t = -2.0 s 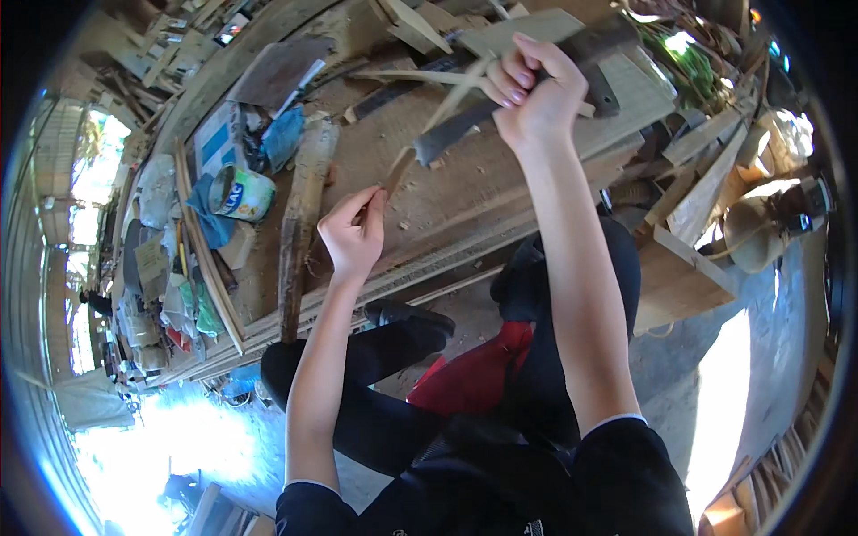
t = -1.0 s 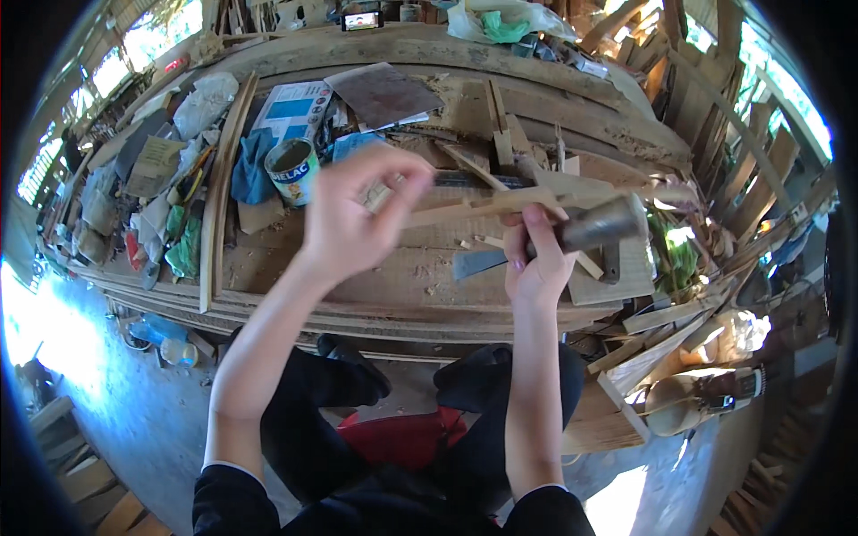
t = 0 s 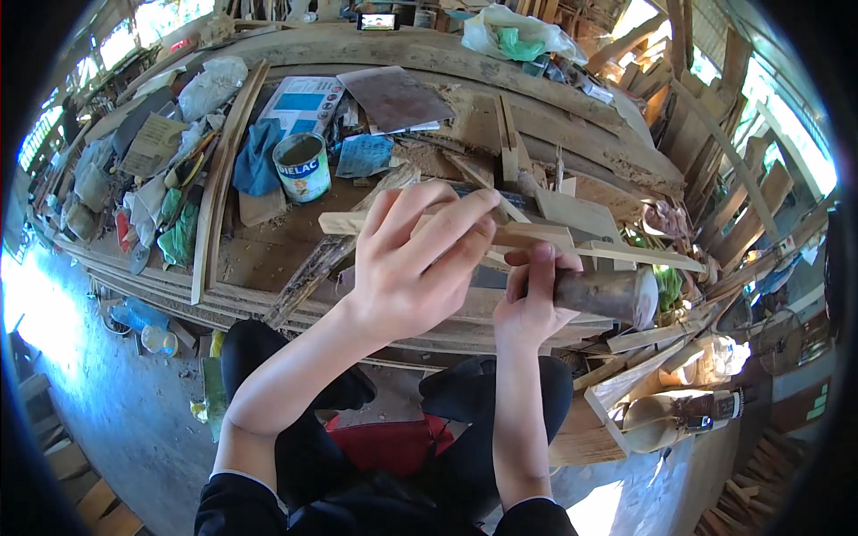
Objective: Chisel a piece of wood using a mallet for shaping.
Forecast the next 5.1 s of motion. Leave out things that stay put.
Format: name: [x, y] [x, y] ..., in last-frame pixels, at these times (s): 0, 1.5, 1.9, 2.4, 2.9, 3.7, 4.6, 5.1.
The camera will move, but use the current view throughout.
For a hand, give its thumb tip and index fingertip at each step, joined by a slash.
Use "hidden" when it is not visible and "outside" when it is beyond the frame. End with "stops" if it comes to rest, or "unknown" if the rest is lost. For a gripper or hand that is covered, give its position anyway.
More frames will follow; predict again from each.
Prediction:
wooden-handled chisel: [556, 285] [560, 266] [559, 265] [598, 272] [592, 264] [613, 273] [593, 275] [557, 239]
thin notched wood strip: [509, 236] [361, 144] [478, 240] [463, 214] [536, 255] [521, 263] [428, 249] [427, 253]
left hand: [469, 245]/[485, 222] [369, 189]/[370, 176] [438, 252]/[433, 246] [424, 247]/[416, 243] [445, 285]/[442, 279] [434, 291]/[436, 272] [401, 289]/[391, 299] [404, 310]/[381, 307]
right hand: [548, 244]/[549, 253] [562, 231]/[560, 237] [556, 242]/[559, 260] [597, 238]/[602, 263] [584, 231]/[579, 226] [615, 237]/[609, 239] [622, 240]/[612, 263] [580, 227]/[563, 209]

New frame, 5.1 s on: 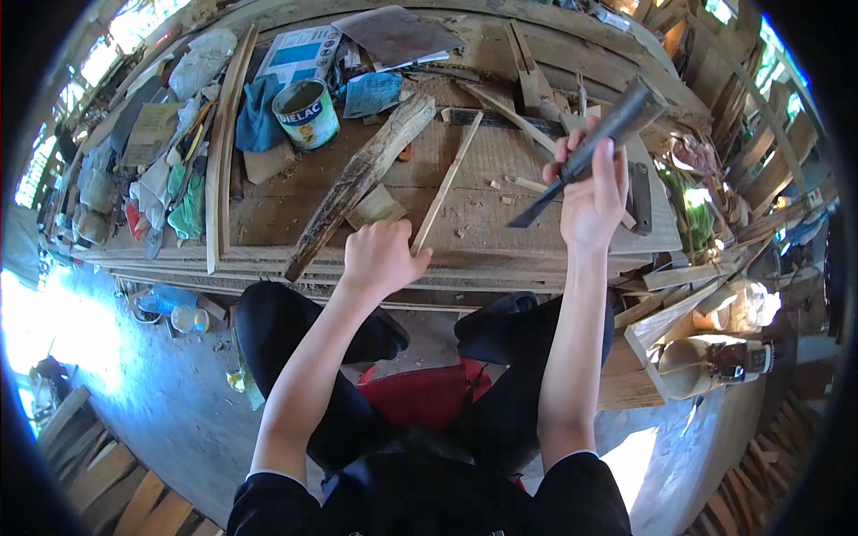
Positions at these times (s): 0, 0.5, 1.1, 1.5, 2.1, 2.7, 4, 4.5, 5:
wooden-handled chisel: [587, 157] [587, 166] [459, 100] [463, 136] [431, 149] [444, 137] [341, 254] stops
thin notched wood strip: [445, 185] [448, 171] [432, 212] [420, 236] [441, 188] [430, 217] [468, 174] stops
rough wooden club mallet: [359, 178] [359, 178] [359, 178] [359, 178] [359, 178] [359, 178] [359, 178] [407, 154] [403, 153]
left hand: [427, 249]/[402, 248] [415, 233]/[403, 232] [392, 243]/[369, 223] [419, 268]/[395, 258] [422, 265]/[405, 273] [421, 265]/[403, 272] [307, 214]/[291, 195] [286, 219]/[270, 203] [278, 227]/[261, 213]
right hand: [612, 143]/[590, 124] [566, 133]/[570, 144] [410, 96]/[414, 103] [405, 131]/[417, 142] [389, 169]/[409, 172] [394, 161]/[406, 170] [340, 276]/[343, 245] [340, 284]/[336, 256] [335, 276]/[338, 247]

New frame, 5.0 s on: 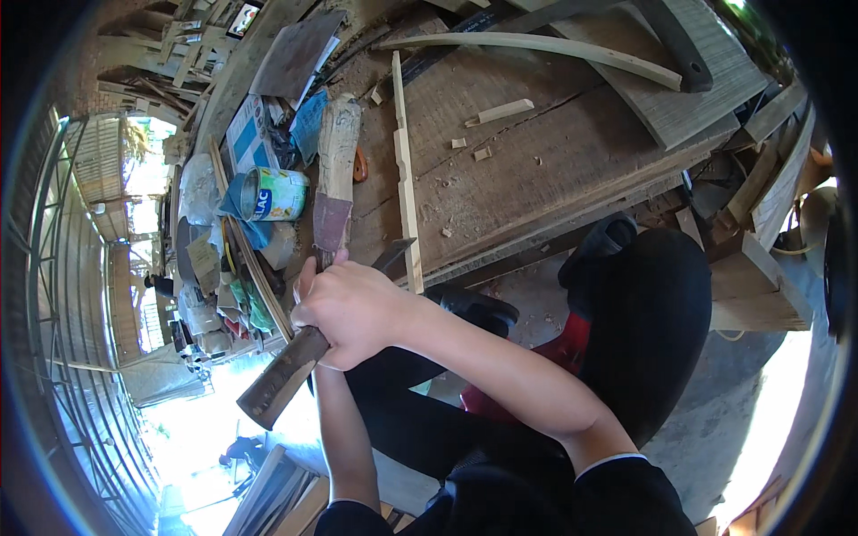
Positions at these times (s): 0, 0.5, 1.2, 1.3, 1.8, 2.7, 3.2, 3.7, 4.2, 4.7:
wooden-handled chisel: [324, 332] [326, 326] [322, 317] [322, 317] [328, 334] [317, 297] [303, 281] [311, 287] [301, 237] [294, 183]
rough wooden club mallet: [335, 190] [236, 232] [193, 431] [196, 440] [206, 437] [188, 531] [170, 480] [220, 394] [286, 413] [337, 342]
left hand: [319, 291]/[301, 287] [276, 278]/[256, 276] [293, 440]/[274, 403] [291, 446]/[273, 410] [292, 449]/[276, 413] [273, 483]/[244, 447] [259, 475]/[221, 440] [263, 431]/[247, 418] [362, 357]/[354, 348] [416, 281]/[405, 281]
right hand: [332, 350]/[324, 323] [333, 345]/[334, 320] [333, 334]/[330, 307] [332, 334]/[327, 308] [336, 352]/[333, 325] [324, 315]/[324, 294] [305, 306]/[312, 288] [307, 311]/[317, 294] [306, 274]/[309, 262] [288, 233]/[303, 228]

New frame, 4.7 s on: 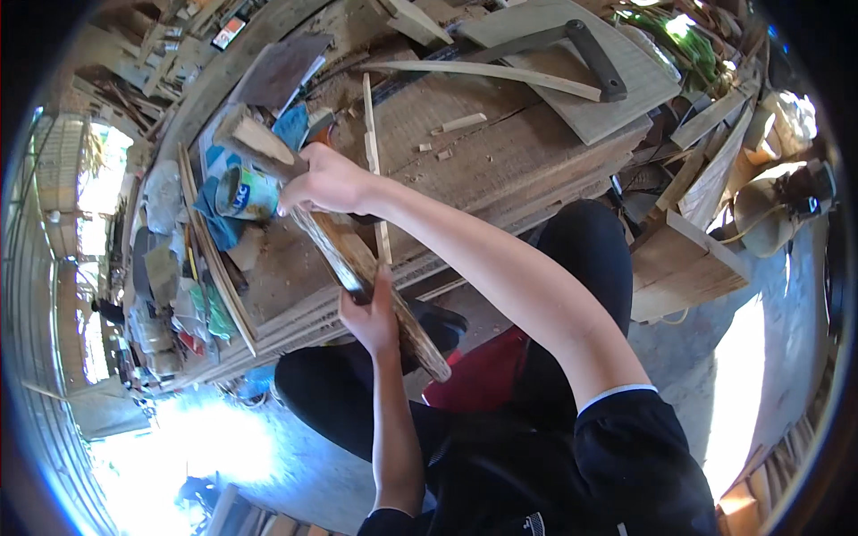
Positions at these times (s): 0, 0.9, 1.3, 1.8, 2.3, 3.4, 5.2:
wooden-handled chisel: [295, 165] [348, 115] [335, 123] [331, 126] [328, 122] [320, 134] [311, 149]
thin notched wood strip: [374, 167] [382, 189] [380, 185] [380, 187] [380, 182] [379, 169] [382, 170]
rough wooden club mallet: [349, 268] [353, 254] [352, 253] [351, 255] [352, 255] [354, 254] [170, 177]
left hand: [386, 271]/[375, 274] [384, 258]/[369, 267] [384, 258]/[368, 266] [385, 259]/[367, 266] [385, 257]/[366, 265] [388, 257]/[371, 267] [187, 155]/[177, 154]
right hand: [283, 208]/[296, 207] [316, 123]/[345, 133] [298, 136]/[335, 139] [289, 143]/[328, 146] [287, 139]/[325, 144] [286, 157]/[307, 160] [292, 168]/[304, 171]

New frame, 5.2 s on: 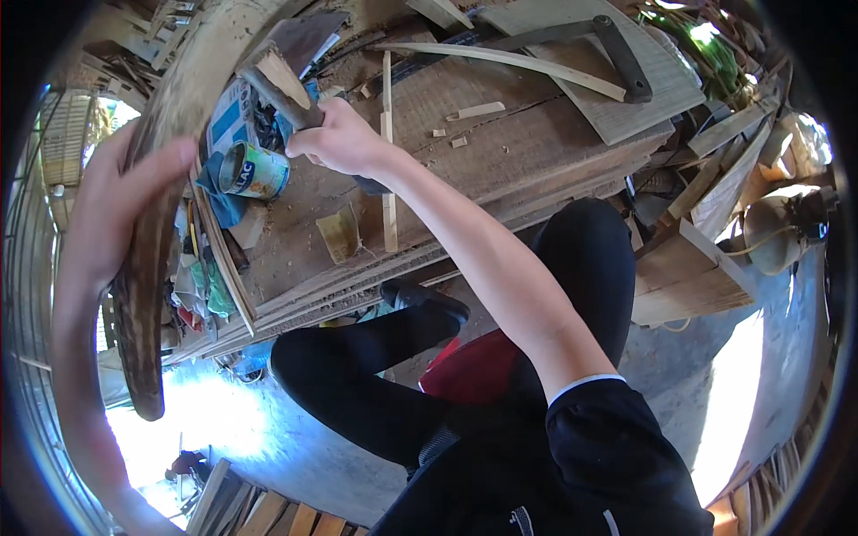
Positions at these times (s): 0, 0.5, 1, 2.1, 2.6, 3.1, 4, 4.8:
wooden-handled chisel: [316, 127] [316, 125] [337, 112] [337, 111] [341, 112] [391, 109] [387, 117] [408, 111]
thin notched wood strip: [387, 147] [387, 147] [387, 147] [387, 147] [387, 147] [387, 147] [395, 159] [402, 165]
rough wooden club mallet: [164, 154] [172, 162] [169, 145] hidden [151, 191] [292, 192] [307, 191] [307, 191]
left hand: [181, 132]/[173, 129] [198, 119]/[192, 105] [195, 121]/[192, 136] unknown
right hand: [294, 146]/[308, 150] [289, 146]/[302, 148] [301, 138]/[318, 142] [308, 132]/[321, 133] [314, 120]/[334, 124] [364, 86]/[387, 92] [366, 104]/[394, 97] [390, 98]/[414, 94]

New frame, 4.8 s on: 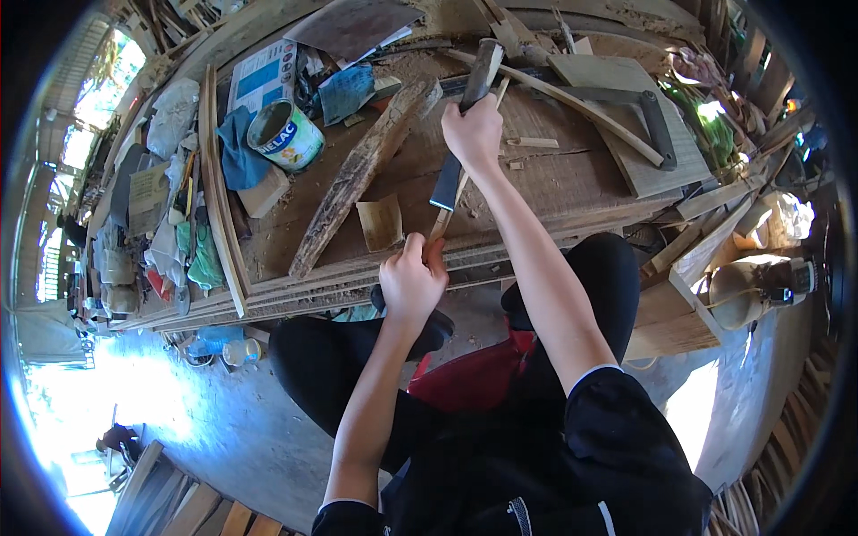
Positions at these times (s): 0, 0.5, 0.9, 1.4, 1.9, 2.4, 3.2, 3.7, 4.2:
wooden-handled chisel: [466, 123] [487, 114] [502, 131] stops
thin notched wood strip: [466, 172] [460, 172] [469, 161] [441, 172] [461, 157] [448, 165] hidden hidden hidden
left hand: [438, 241]/[426, 255] [436, 236]/[420, 247] [445, 212]/[439, 210] [429, 211]/[419, 203] [425, 211]/[420, 208] [423, 199]/[421, 196] [375, 168]/[363, 169] unknown
right hand: [452, 106]/[472, 109] [469, 92]/[479, 102] [487, 114]/[509, 109] [433, 131]/[444, 120] [751, 291]/[776, 263] unknown

